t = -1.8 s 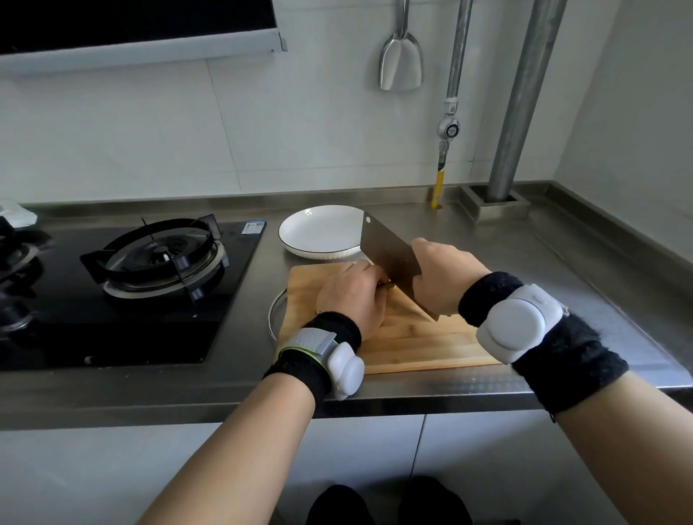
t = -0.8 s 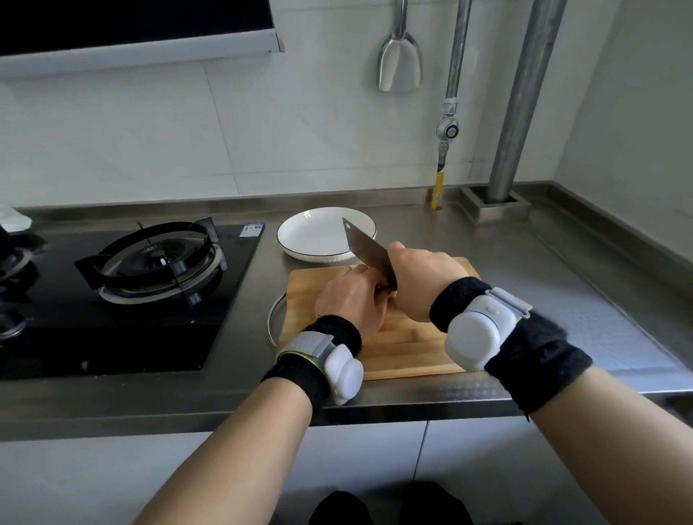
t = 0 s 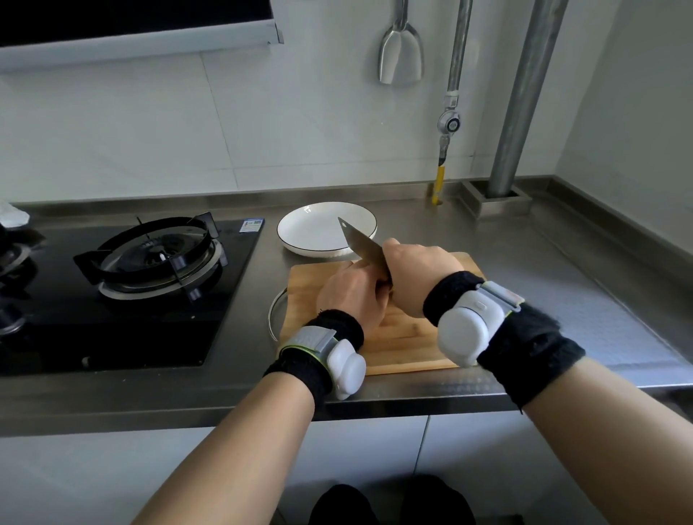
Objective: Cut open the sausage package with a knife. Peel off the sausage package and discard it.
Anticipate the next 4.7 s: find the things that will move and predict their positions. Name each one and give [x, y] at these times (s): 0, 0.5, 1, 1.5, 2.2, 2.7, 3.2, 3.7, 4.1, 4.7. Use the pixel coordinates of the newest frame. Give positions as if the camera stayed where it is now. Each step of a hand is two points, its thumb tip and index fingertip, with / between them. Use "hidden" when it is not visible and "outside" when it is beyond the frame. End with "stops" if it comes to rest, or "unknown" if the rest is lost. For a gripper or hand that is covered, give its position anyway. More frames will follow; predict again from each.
cleaver with black handle: [369, 250] [373, 253] [376, 255] [371, 254] [395, 259] [392, 260] [391, 263] [414, 239] [415, 262] [466, 278]
pink sausage: [383, 286] [384, 285] [382, 285] [382, 287] [386, 285] [385, 285] [386, 287] [384, 288] [382, 287] [370, 261]
yellow plastic sausage wrapper: [384, 286] [385, 285] [383, 285] [383, 287] [387, 285] [386, 285] [387, 287] [387, 288] [383, 287] [372, 259]
left hand: [381, 280]/[384, 285] [384, 280]/[388, 282] [385, 280]/[389, 282] [380, 280]/[386, 284] [386, 282]/[386, 282] [386, 282]/[386, 278] [386, 283]/[386, 281] [386, 286]/[379, 272] [383, 290]/[384, 281] [373, 263]/[374, 248]
right hand: [402, 272]/[396, 262] [405, 275]/[399, 264] [406, 278]/[403, 267] [398, 278]/[397, 266] [414, 280]/[412, 267] [419, 283]/[410, 268] [410, 285]/[408, 279] [447, 267]/[438, 252] [442, 277]/[438, 265] [384, 257]/[392, 264]

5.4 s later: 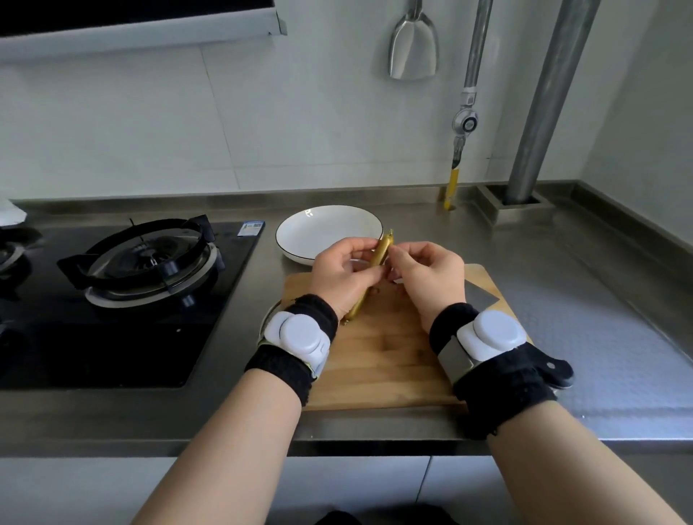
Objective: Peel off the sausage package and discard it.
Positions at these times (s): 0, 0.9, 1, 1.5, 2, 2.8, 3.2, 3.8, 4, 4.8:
pink sausage: [370, 273] [372, 268] [372, 268] [372, 267] [374, 268] [370, 278] [371, 280] [361, 285] [363, 286] [352, 274]
yellow plastic sausage wrapper: [370, 273] [375, 265] [376, 265] [376, 263] [378, 264] [370, 278] [371, 280] [361, 285] [363, 286] [354, 274]
left hand: [383, 270]/[380, 245] [392, 270]/[386, 247] [392, 269]/[387, 246] [391, 268]/[386, 245] [394, 270]/[390, 246] [379, 260]/[381, 246] [382, 264]/[387, 250] [378, 248]/[386, 251] [381, 250]/[388, 252] [354, 257]/[365, 258]
right hand: [394, 249]/[392, 255] [404, 255]/[394, 257] [404, 254]/[393, 257] [405, 253]/[393, 255] [405, 253]/[395, 257] [396, 257]/[404, 258] [391, 238]/[395, 258] [383, 259]/[385, 266] [387, 262]/[390, 265] [381, 261]/[372, 258]

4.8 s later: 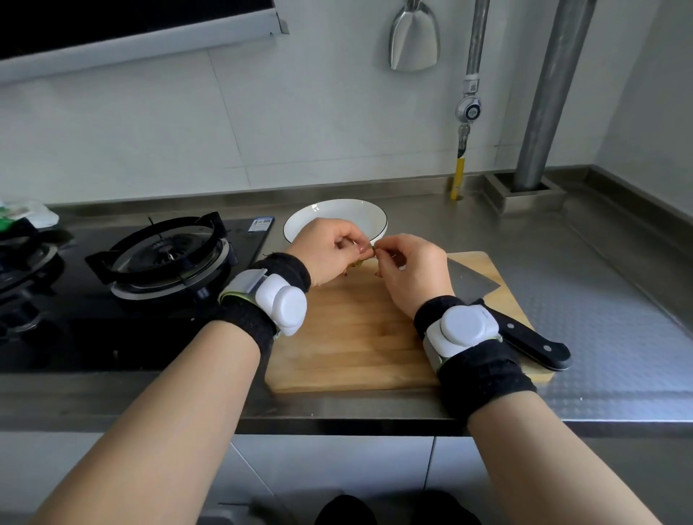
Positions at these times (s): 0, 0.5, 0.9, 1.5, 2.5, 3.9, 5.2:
pink sausage: [353, 263] [350, 271] [341, 273] [339, 276] [344, 263] [364, 255] [368, 234]
yellow plastic sausage wrapper: [355, 263] [353, 271] [344, 273] [340, 278] [349, 263] [368, 254] [374, 252]
left hand: [354, 247]/[366, 248] [360, 256]/[364, 259] [351, 258]/[356, 263] [359, 264]/[361, 264] [365, 245]/[370, 251] [378, 225]/[389, 241] [381, 224]/[388, 225]
right hand: [381, 250]/[373, 247] [374, 262]/[376, 266] [362, 264]/[366, 265] [363, 272]/[373, 274] [377, 259]/[379, 261] [384, 254]/[394, 253] [396, 252]/[387, 243]

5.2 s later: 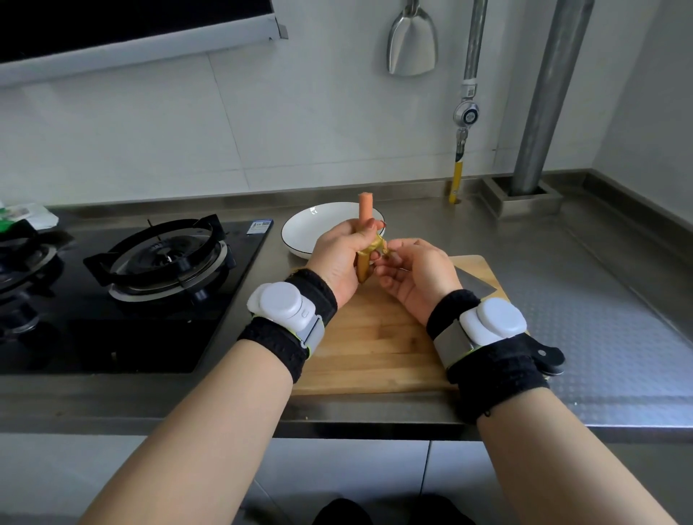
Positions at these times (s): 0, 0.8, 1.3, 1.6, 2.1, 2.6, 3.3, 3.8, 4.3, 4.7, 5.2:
pink sausage: [365, 237] [375, 247] [376, 251] [382, 252] [374, 246] [355, 240] [372, 272] [358, 287] [357, 294] stops
yellow plastic sausage wrapper: [370, 255] [376, 259] [378, 257] [379, 261] [372, 266] [373, 261] [399, 245] [390, 246] [401, 246] [404, 245] [410, 243]
left hand: [378, 227]/[384, 229] [379, 239]/[393, 234] [370, 245]/[383, 256] [370, 249]/[379, 261] [359, 228]/[374, 245] [355, 222]/[372, 237] [386, 235]/[388, 243] [378, 281]/[391, 244] [376, 291]/[397, 256] [362, 298]/[392, 267] [366, 299]/[394, 266]
right hand: [392, 256]/[384, 247] [387, 235]/[374, 241] [394, 236]/[405, 248] [397, 241]/[406, 248] [383, 244]/[392, 255] [385, 240]/[394, 255] [380, 245]/[394, 247] [380, 247]/[387, 247] [392, 244]/[399, 244] [400, 240]/[406, 239] [415, 234]/[419, 234]

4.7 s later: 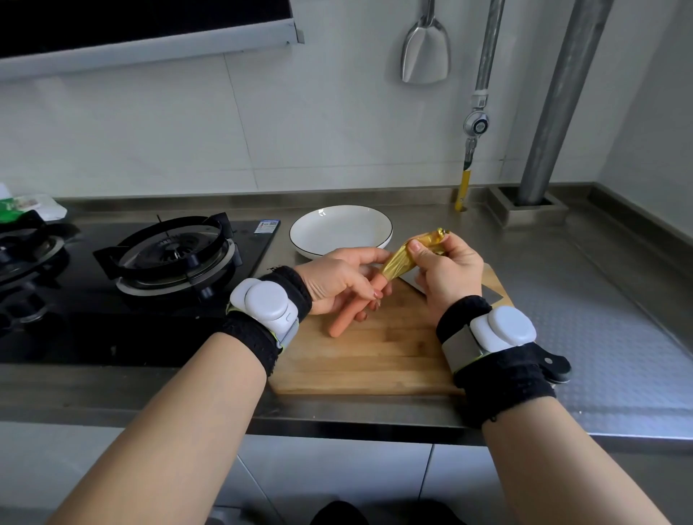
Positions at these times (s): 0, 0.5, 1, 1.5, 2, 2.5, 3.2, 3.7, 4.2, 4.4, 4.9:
pink sausage: [364, 298] [367, 297] [357, 287] [368, 294] [367, 296] [368, 296] [357, 280] [385, 284] [376, 299] [363, 301] [363, 301]
yellow plastic sausage wrapper: [414, 250] [420, 248] [415, 233] [431, 236] [421, 237] [431, 239] [445, 242] [456, 237] [415, 247] [410, 255] [381, 274]
left hand: [371, 300]/[401, 271] [375, 301]/[403, 270] [385, 263]/[387, 256] [398, 277]/[401, 269] [393, 273]/[399, 265] [390, 277]/[401, 267] [386, 255]/[396, 248] [404, 281]/[403, 265] [384, 297]/[375, 273] [374, 302]/[361, 275] [362, 281]/[362, 278]
right hand: [409, 244]/[416, 244] [425, 239]/[429, 240] [414, 234]/[417, 238] [426, 236]/[431, 240] [445, 216]/[431, 247] [407, 237]/[412, 248] [429, 233]/[430, 240] [436, 227]/[435, 232] [414, 228]/[412, 244] [411, 237]/[401, 251] [372, 245]/[374, 262]

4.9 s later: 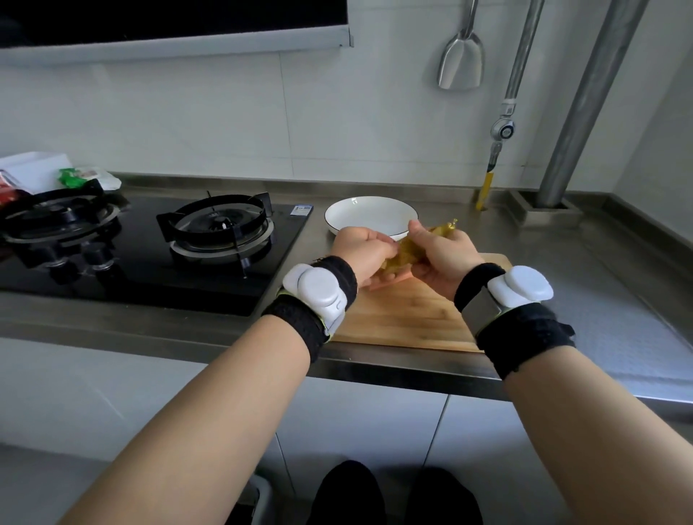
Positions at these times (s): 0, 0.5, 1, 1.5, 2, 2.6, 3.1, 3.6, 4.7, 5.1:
yellow plastic sausage wrapper: [414, 248] [390, 255] [389, 263] [385, 251] [348, 262] [264, 306] [140, 432] outside hidden hidden
left hand: [397, 252]/[397, 249] [389, 261]/[397, 248] [404, 233]/[402, 248] [384, 248]/[390, 244] [347, 239]/[365, 243] [266, 308]/[282, 294] [150, 434]/[164, 399] [193, 521]/outside unknown
right hand: [407, 223]/[407, 239] [416, 180]/[383, 221] [404, 178]/[364, 214] [421, 206]/[418, 225] [374, 255]/[368, 236] [385, 286]/[368, 296] [393, 292]/[374, 301] [385, 285]/[366, 297] [378, 275]/[367, 292] [378, 274]/[371, 291]

